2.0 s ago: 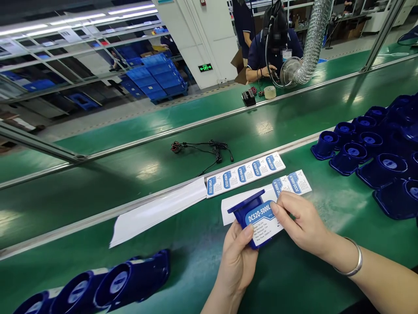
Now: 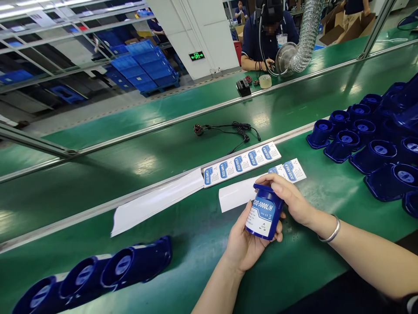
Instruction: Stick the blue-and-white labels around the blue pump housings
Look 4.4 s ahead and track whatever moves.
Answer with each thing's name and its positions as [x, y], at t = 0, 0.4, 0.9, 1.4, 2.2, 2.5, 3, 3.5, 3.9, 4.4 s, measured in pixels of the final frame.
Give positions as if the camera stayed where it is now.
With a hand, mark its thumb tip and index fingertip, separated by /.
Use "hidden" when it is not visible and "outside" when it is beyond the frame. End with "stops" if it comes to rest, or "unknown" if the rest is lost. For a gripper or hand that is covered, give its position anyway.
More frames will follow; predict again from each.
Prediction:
blue pump housing with blue-and-white label: [265, 212] [266, 212] [268, 213] [268, 209] [265, 207] [263, 212] [263, 203] [260, 198] [258, 206] [258, 202]
left hand: [254, 199]/[278, 205] [257, 204]/[271, 199] [271, 220]/[270, 196] [265, 211]/[267, 193] [271, 214]/[267, 194] [265, 204]/[265, 193] [274, 216]/[264, 190] [270, 214]/[250, 185] [248, 200]/[254, 190] [268, 213]/[255, 188]
right hand: [270, 185]/[257, 184] [267, 188]/[263, 176] [263, 189]/[266, 172] [264, 186]/[265, 171] [263, 186]/[264, 174] [260, 194]/[258, 179] [266, 183]/[264, 172] [268, 181]/[263, 173] [267, 198]/[261, 175] [270, 193]/[262, 176]

